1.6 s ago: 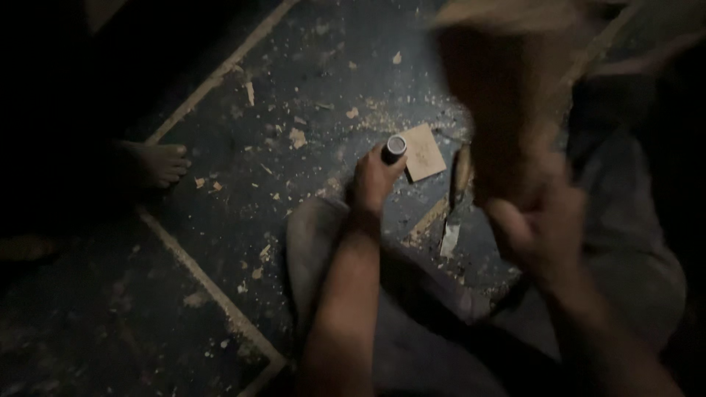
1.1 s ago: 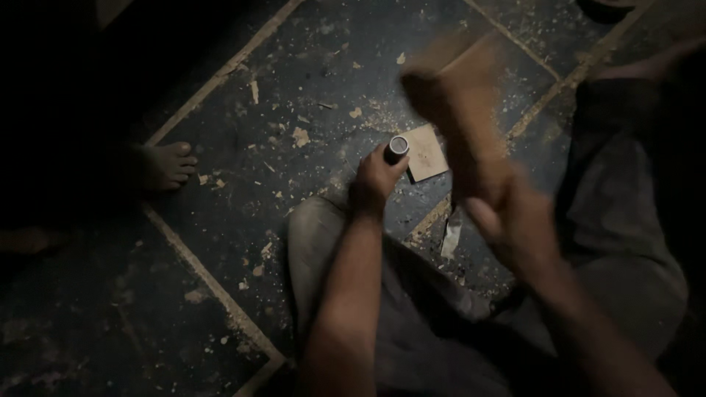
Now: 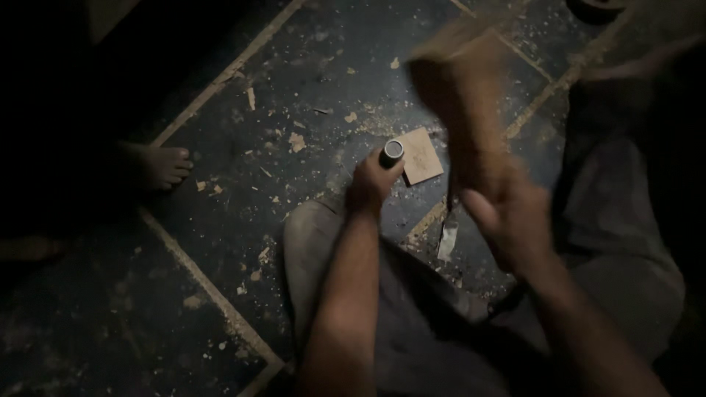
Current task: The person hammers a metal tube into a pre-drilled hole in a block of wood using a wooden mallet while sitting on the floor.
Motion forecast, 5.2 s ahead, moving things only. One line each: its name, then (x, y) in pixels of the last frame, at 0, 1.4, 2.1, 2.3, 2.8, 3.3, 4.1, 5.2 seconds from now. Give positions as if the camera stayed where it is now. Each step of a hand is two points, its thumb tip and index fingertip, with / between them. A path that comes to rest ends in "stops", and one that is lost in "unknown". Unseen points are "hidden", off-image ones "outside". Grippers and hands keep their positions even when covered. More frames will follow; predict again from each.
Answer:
wooden mallet: (477, 135) (434, 163) (439, 160) (506, 122) (467, 139) (456, 150) (501, 152) (497, 152)
right hand: (465, 191)/(490, 166) (433, 203)/(465, 153) (439, 195)/(467, 165) (476, 188)/(506, 153) (460, 193)/(495, 154) (454, 201)/(482, 169) (442, 199)/(471, 164) (436, 200)/(463, 166)

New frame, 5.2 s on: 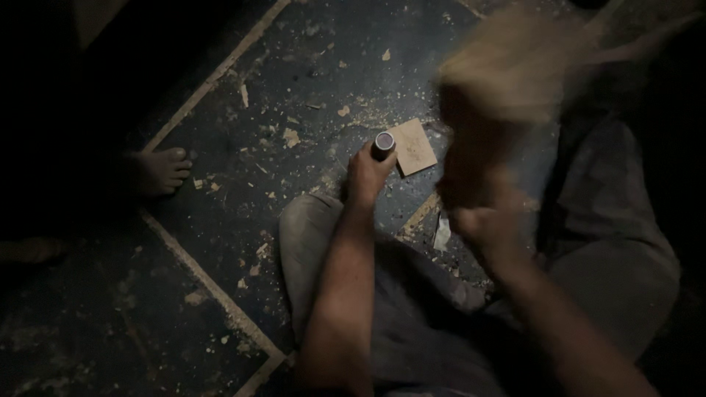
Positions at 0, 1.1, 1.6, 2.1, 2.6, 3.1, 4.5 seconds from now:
wooden mallet: (489, 141) (499, 135) (522, 140) (497, 118) (464, 121) (448, 144) (427, 171)
right hand: (429, 191)/(456, 157) (443, 195)/(489, 148) (465, 187)/(471, 159) (457, 181)/(478, 149) (447, 186)/(467, 157) (446, 193)/(473, 159) (428, 192)/(454, 146)

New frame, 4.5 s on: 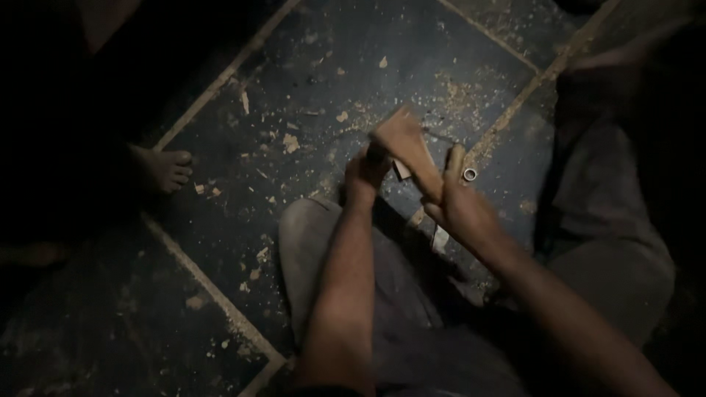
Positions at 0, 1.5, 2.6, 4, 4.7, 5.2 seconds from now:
wooden mallet: (424, 173) (501, 127) (482, 126) (481, 190) (564, 210) (564, 210)
dark wooden handle with metal ferrule: (376, 159) (375, 155) (378, 151) (376, 159) (445, 216) (450, 236)
left hand: (392, 158)/(378, 150) (389, 160)/(374, 152) (393, 158)/(376, 149) (392, 161)/(375, 152) (459, 224)/(450, 213) (428, 193)/(453, 187)
right hand: (426, 194)/(450, 148) (461, 190)/(475, 159) (435, 184)/(455, 155) (465, 197)/(487, 194) (433, 256)/(458, 204) (445, 268)/(440, 236)

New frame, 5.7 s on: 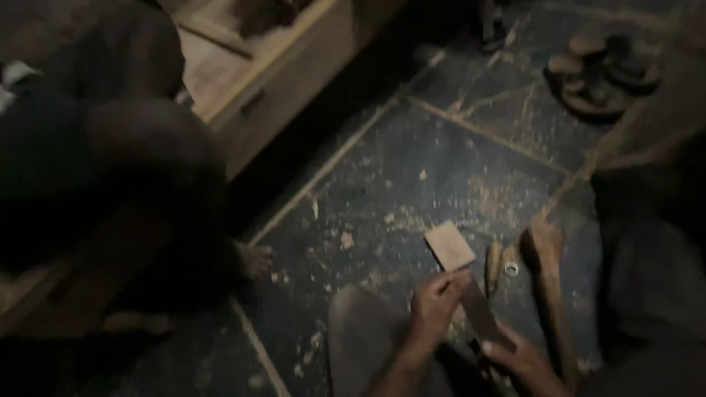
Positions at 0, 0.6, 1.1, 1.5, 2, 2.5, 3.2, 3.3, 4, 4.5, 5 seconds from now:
dark wooden handle with metal ferrule: (481, 315) (482, 319) (493, 358) (495, 349) (501, 356) (543, 337) (508, 329) (507, 328) (507, 368) (505, 363) (489, 353)
left hand: (462, 280)/(464, 274) (461, 289)/(477, 280) (485, 341)/(499, 318) (493, 336)/(490, 312) (445, 296)/(479, 305) (417, 284)/(427, 275) (493, 299)/(482, 283) (489, 297)/(484, 279) (515, 383)/(514, 339) (511, 370)/(505, 322) (498, 361)/(484, 322)
right hand: (489, 338)/(490, 325) (475, 330)/(480, 301) (486, 389)/(482, 370) (497, 381)/(491, 348) (510, 360)/(487, 357) (548, 323)/(529, 331) (522, 332)/(500, 340) (515, 336)/(495, 335) (492, 381)/(493, 351) outside/(490, 376) (511, 383)/(494, 365)

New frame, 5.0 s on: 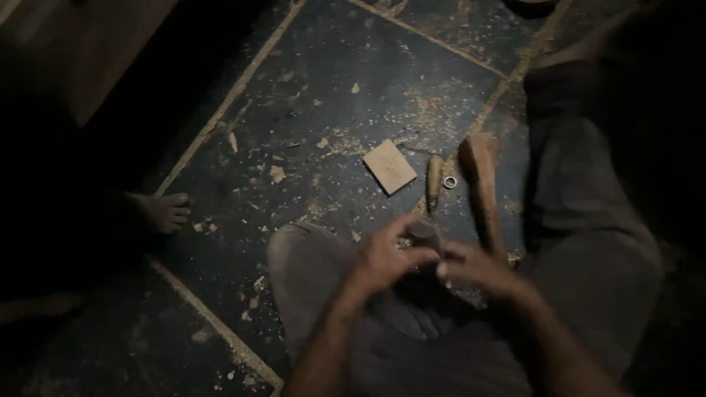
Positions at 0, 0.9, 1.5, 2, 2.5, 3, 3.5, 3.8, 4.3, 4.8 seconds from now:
wooden mallet: (485, 196) (436, 171) (390, 171) (382, 171) (380, 175) (405, 152) (417, 132) (414, 139) (401, 143) (408, 155)
dark wooden handle with metal ferrule: (425, 245) (360, 169) (366, 170) (366, 171) (366, 172) (370, 164) (369, 163) (368, 167) stops
left hand: (433, 254)/(420, 216) (373, 174)/(357, 156) (377, 172)/(371, 155) (379, 171)/(368, 160) (383, 172)/(370, 157) (381, 168)/(366, 154) (381, 169)/(366, 155) (381, 169)/(367, 158) (379, 170)/(365, 158) (378, 170)/(365, 168)
right hand: (445, 268)/(428, 253) (445, 198)/(460, 179) (412, 207)/(433, 167) (409, 207)/(419, 184) (406, 207)/(416, 186) (418, 197)/(432, 168) (410, 188)/(421, 170) (429, 182)/(453, 154) (415, 182)/(435, 148) (416, 190)/(439, 172)

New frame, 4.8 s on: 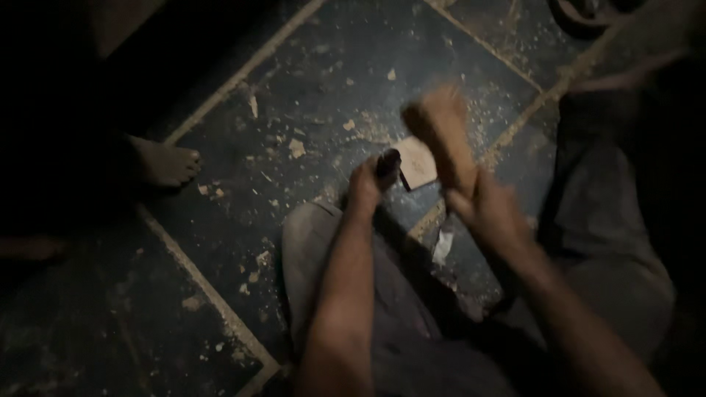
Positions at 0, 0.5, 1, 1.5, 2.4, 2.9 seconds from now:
wooden mallet: (456, 165) (438, 176) (442, 174) (437, 183) (527, 206) (527, 206)
dark wooden handle with metal ferrule: (386, 167) (386, 165) (387, 161) (387, 164) (441, 223) (444, 227)
left hand: (398, 168)/(383, 163) (399, 168)/(385, 163) (401, 169)/(389, 155) (400, 170)/(389, 160) (449, 224)/(437, 196) (415, 187)/(440, 184)
right hand: (445, 199)/(472, 185) (430, 203)/(463, 161) (434, 205)/(469, 161) (434, 214)/(458, 181) (427, 253)/(454, 208) (446, 256)/(434, 236)

